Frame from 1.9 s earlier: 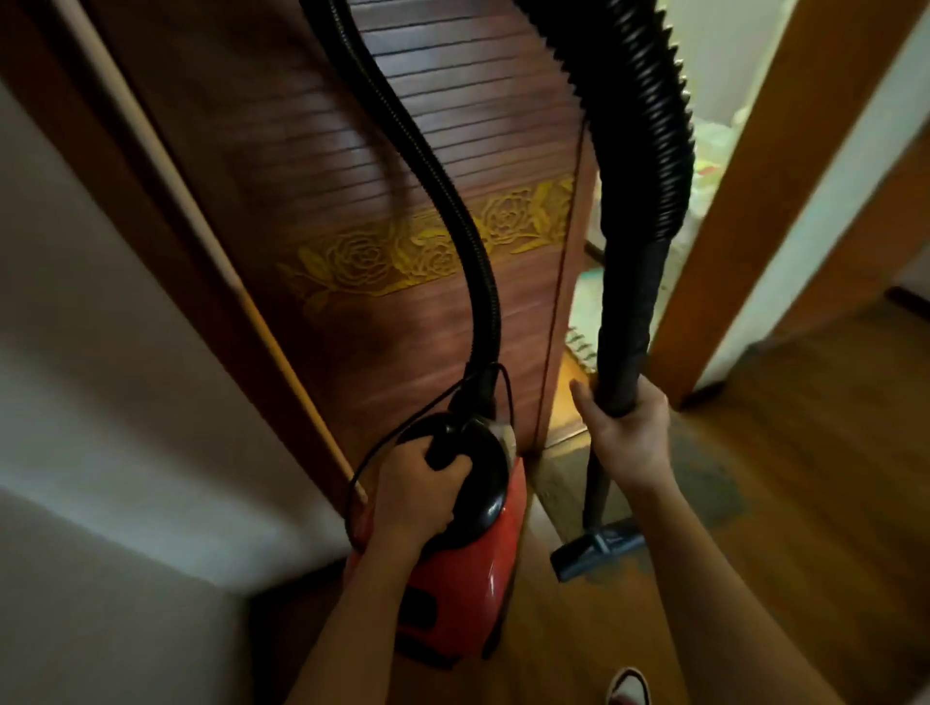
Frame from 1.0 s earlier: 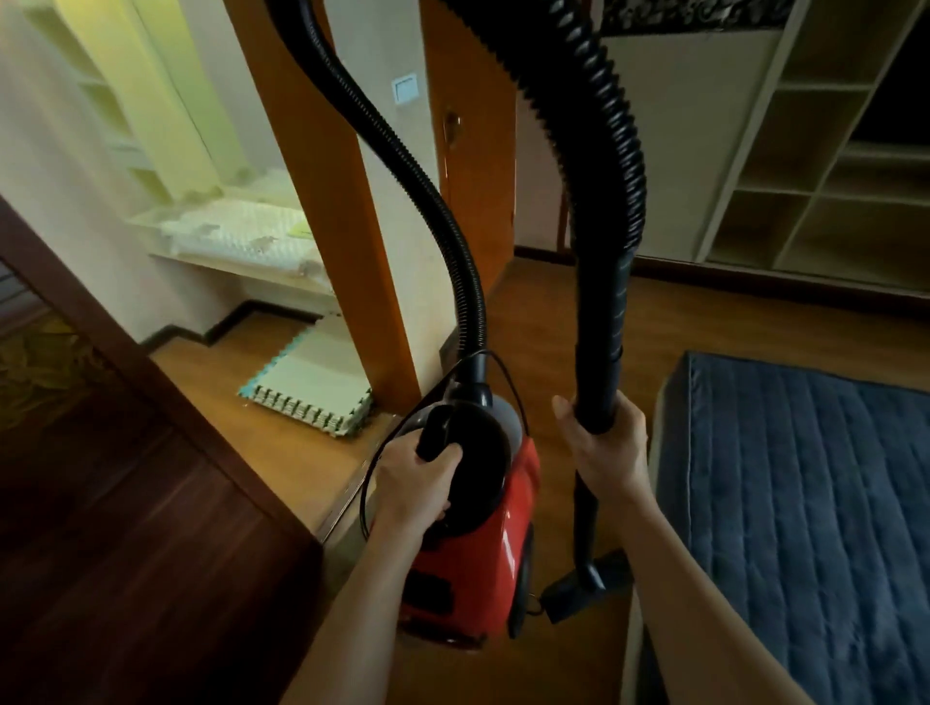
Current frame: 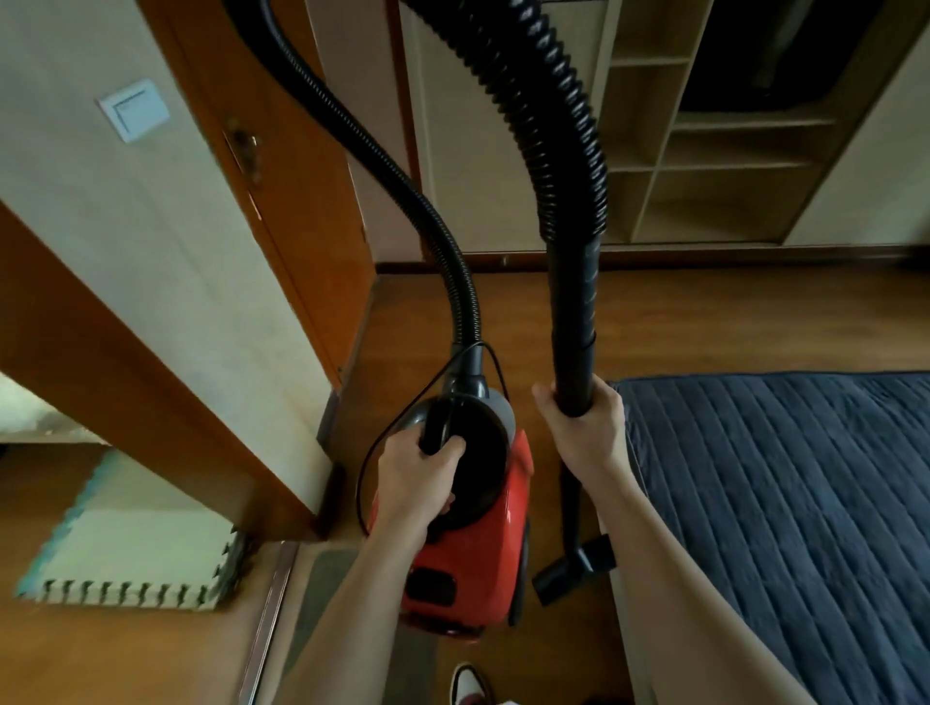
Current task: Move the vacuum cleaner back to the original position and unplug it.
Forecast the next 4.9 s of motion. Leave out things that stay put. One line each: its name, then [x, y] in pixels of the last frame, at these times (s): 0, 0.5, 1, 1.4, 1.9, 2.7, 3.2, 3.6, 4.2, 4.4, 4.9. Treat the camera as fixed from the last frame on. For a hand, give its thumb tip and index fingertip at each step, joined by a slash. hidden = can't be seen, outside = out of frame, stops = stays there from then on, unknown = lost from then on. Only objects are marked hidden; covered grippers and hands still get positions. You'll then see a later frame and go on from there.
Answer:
red and black vacuum cleaner: [462, 520] [453, 355] [504, 241] [506, 202] [505, 148] [616, 125] [701, 112] [743, 111] [796, 90] [816, 91] [911, 92]
black vacuum wand with hose and floor nozzle: [573, 375] [557, 267] [572, 178] [571, 160] [580, 118] [689, 98] [779, 89] [822, 91] [886, 79] [906, 76] outside
black power cord: [424, 390] [434, 267] [485, 177] [492, 149] [504, 111] [627, 89] [755, 79] [800, 83] [817, 65] [836, 66] outside
left hand: [454, 444]/[452, 462] [452, 304]/[450, 316] [498, 207]/[498, 213] [502, 176]/[501, 181] [513, 129]/[508, 136] [626, 109]/[621, 111] [714, 96]/[709, 98] [760, 98]/[756, 99] [818, 81]/[814, 81] [838, 81]/[833, 81] outside/[924, 82]
right hand: [537, 390]/[556, 407] [529, 279]/[541, 284] [552, 196]/[562, 190] [552, 172]/[561, 174] [561, 125]/[568, 131] [672, 106]/[677, 96] [758, 97]/[763, 91] [802, 101]/[805, 90] [864, 84]/[861, 90] [888, 74]/[885, 90] outside

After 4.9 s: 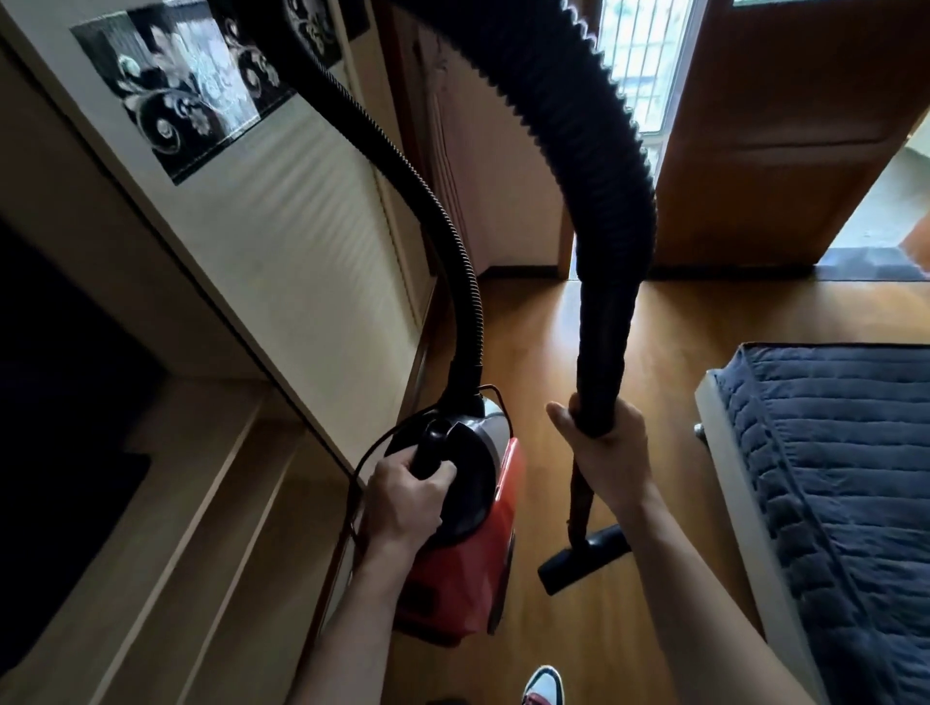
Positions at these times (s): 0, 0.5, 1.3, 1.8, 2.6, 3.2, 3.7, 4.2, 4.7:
red and black vacuum cleaner: [456, 531] [482, 385] [466, 243] [487, 197] [495, 163] [495, 177] [507, 224] [513, 280] [516, 296]
black vacuum wand with hose and floor nozzle: [597, 392] [583, 233] [519, 100] [542, 67] [544, 47] [536, 76] [530, 117] [521, 175] [521, 209]
black power cord: [389, 433] [433, 302] [419, 191] [454, 147] [466, 120] [463, 140] [517, 184] [521, 241] [531, 261]
left hand: [446, 464]/[443, 489] [473, 323]/[476, 330] [465, 194]/[465, 194] [487, 156]/[487, 160] [495, 130]/[497, 126] [494, 148]/[495, 145] [507, 203]/[509, 197] [513, 259]/[514, 259] [517, 272]/[517, 275]
right hand: [554, 408]/[580, 433] [562, 286]/[579, 307] [522, 159]/[531, 167] [537, 127]/[544, 126] [541, 102]/[547, 97] [536, 120]/[542, 116] [525, 147]/[533, 156] [513, 182]/[523, 190] [514, 218]/[518, 216]

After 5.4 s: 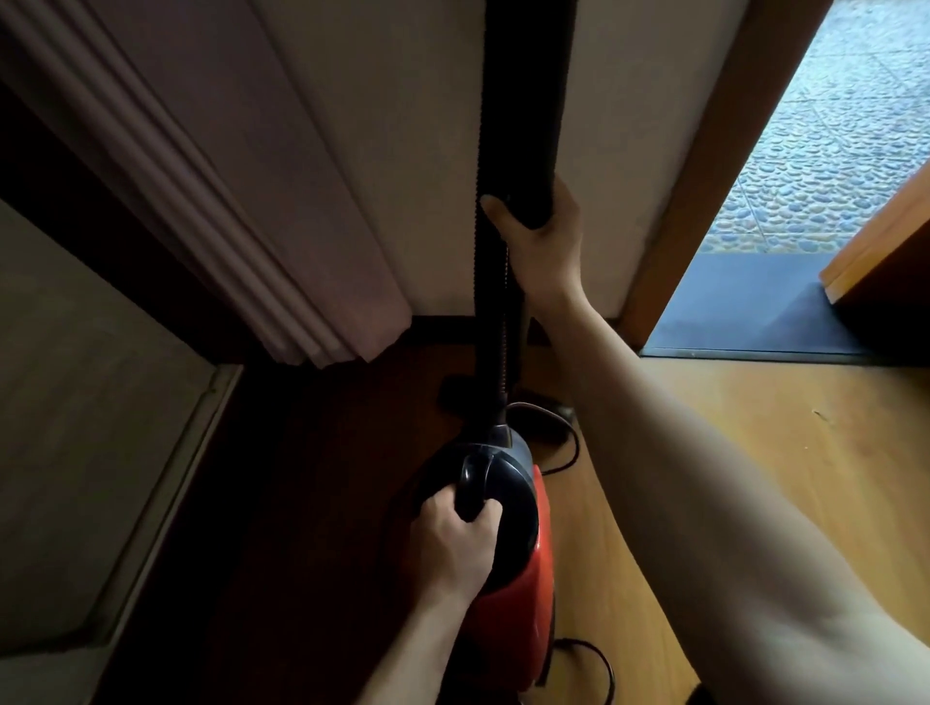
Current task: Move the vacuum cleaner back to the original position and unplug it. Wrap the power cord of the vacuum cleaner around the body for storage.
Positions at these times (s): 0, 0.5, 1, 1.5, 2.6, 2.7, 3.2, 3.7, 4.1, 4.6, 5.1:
red and black vacuum cleaner: [487, 567] [487, 540] [486, 551] [483, 553] [475, 555] stops
black vacuum wand with hose and floor nozzle: [533, 196] [527, 208] [536, 248] [532, 270] [495, 362] stops
black power cord: [564, 423] [551, 413] [556, 422] [559, 421] [535, 457] [535, 457] [535, 457] [518, 418] [517, 430] [485, 418] [497, 433]
left hand: [495, 504]/[496, 517] [491, 464]/[486, 475] [488, 466]/[483, 493] [494, 476]/[480, 485] [439, 622]/[426, 628] [436, 595]/[420, 609] [436, 443]/[430, 432] [466, 427]/[469, 433] [465, 426]/[463, 435] [441, 443]/[444, 439] [412, 461]/[411, 471]
right hand: [489, 203]/[508, 185] [490, 218]/[506, 227] [487, 256]/[505, 265] [489, 309]/[514, 280] [525, 579]/[518, 522] [531, 561]/[526, 510] [526, 426]/[520, 395] [523, 416]/[530, 427] [527, 436]/[534, 451] [511, 416]/[523, 431] [510, 425]/[503, 419]

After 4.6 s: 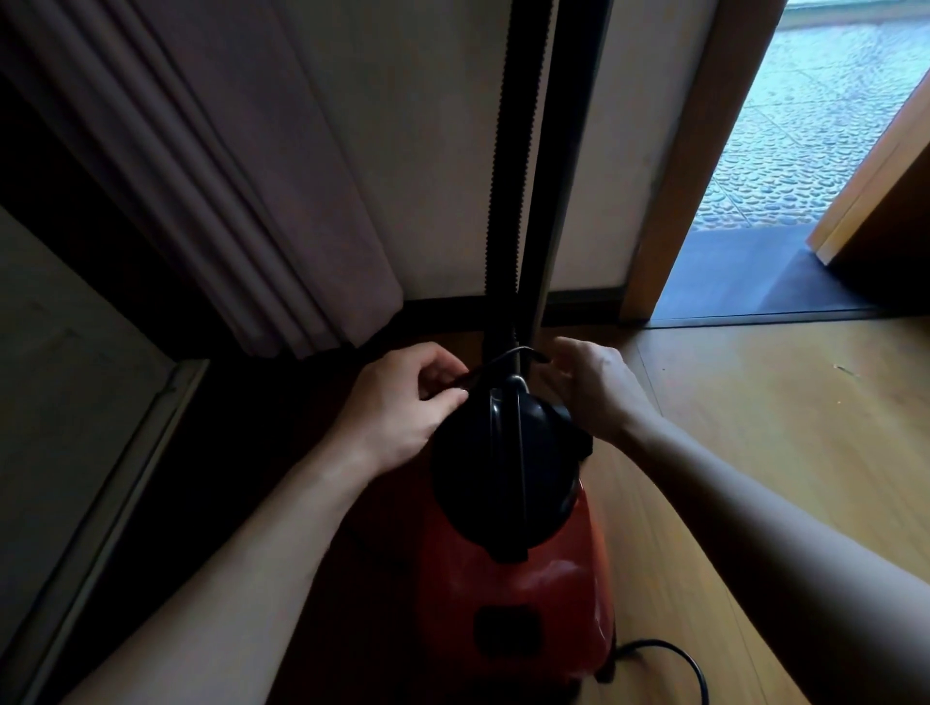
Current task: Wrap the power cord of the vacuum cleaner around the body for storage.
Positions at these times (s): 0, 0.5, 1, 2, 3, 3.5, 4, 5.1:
black power cord: [516, 350] [541, 348] [543, 295] [623, 354] [648, 374] [415, 346] [336, 364] [363, 413]
left hand: [464, 388]/[468, 381] [430, 412]/[431, 422] [421, 398]/[422, 421] [450, 339]/[463, 338] [440, 391]/[437, 380] [248, 380]/[247, 372] [262, 401]/[226, 351] [340, 408]/[349, 407]
right hand: [535, 368]/[552, 382] [547, 354]/[537, 350] [567, 305]/[561, 316] [632, 359]/[624, 370] [526, 371]/[519, 382] [475, 337]/[478, 318] [375, 374]/[397, 384] [420, 388]/[385, 336]

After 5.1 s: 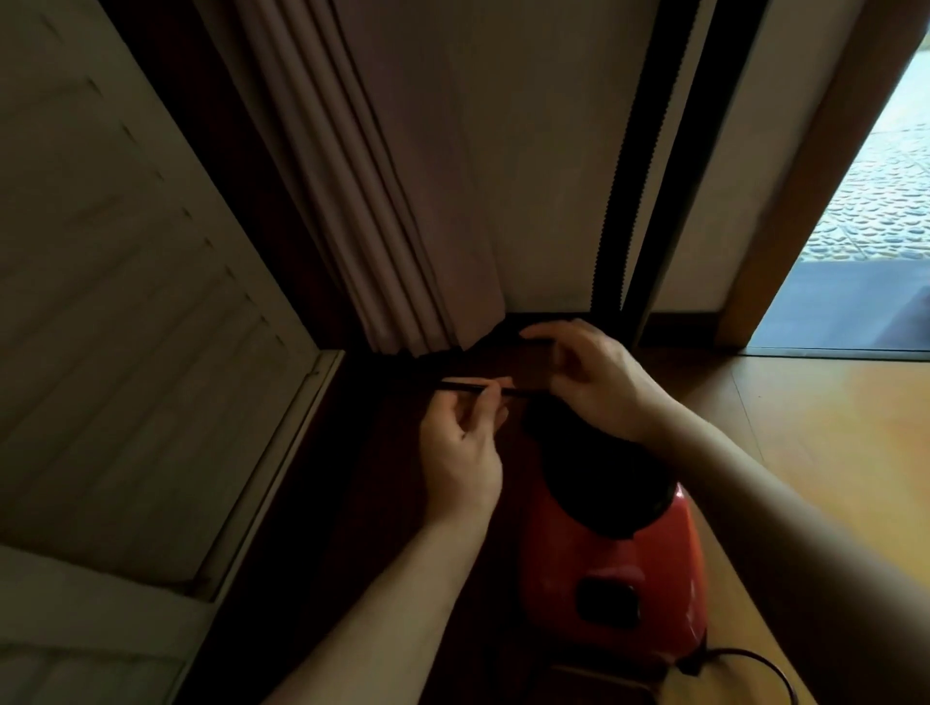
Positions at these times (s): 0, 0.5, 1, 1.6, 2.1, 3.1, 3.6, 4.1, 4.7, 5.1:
black vacuum wand with hose and floor nozzle: [683, 174] [683, 174] [683, 174] [662, 225] [655, 235] [628, 250] [636, 249] [619, 244] [604, 245] [601, 293]
black power cord: [516, 392] [495, 406] [561, 386] [563, 375] [547, 386] [568, 389] [503, 396] [466, 380] [510, 393] [467, 427]
left hand: [490, 389]/[500, 388] [471, 375]/[464, 382] [541, 402]/[551, 402] [548, 387]/[565, 381] [533, 386]/[541, 395] [559, 390]/[571, 396] [462, 390]/[474, 395] [363, 374]/[367, 387] [492, 406]/[496, 441] [436, 465]/[445, 425]
right hand: [545, 383]/[519, 337] [501, 405]/[499, 397] [645, 336]/[632, 325] [619, 326]/[634, 304] [620, 318]/[629, 302] [605, 291]/[619, 273] [610, 304]/[624, 293] [593, 305]/[608, 294] [592, 338]/[603, 311] [622, 365]/[636, 341]

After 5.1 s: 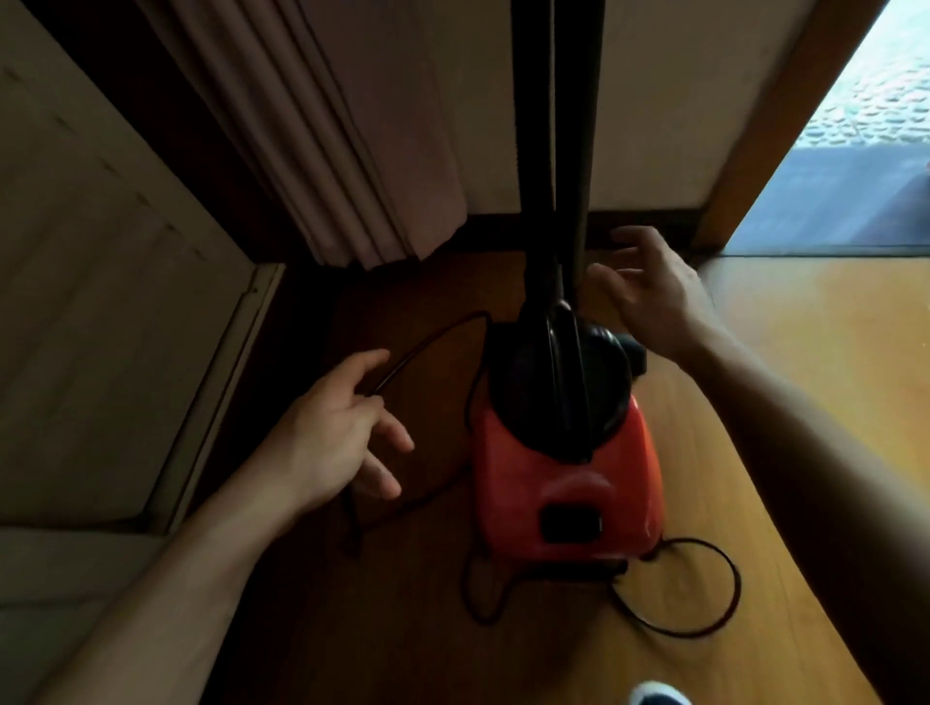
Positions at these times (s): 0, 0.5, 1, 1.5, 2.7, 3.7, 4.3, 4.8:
black power cord: [414, 350] outside outside outside [485, 674] [607, 670] [626, 662] outside
left hand: [378, 394]/[390, 349] [405, 641]/outside [518, 679]/[485, 654] [432, 653]/[427, 640] [488, 598]/[501, 552] [505, 569]/[529, 491] [503, 571]/[532, 491] [524, 566]/[554, 486]
right hand: [592, 272]/[609, 243] [609, 472]/[618, 421] [618, 635]/[614, 595] [639, 598]/[633, 587] [526, 611]/[504, 608] [625, 594]/[624, 627] [656, 567]/[632, 586] [627, 596]/[610, 643]

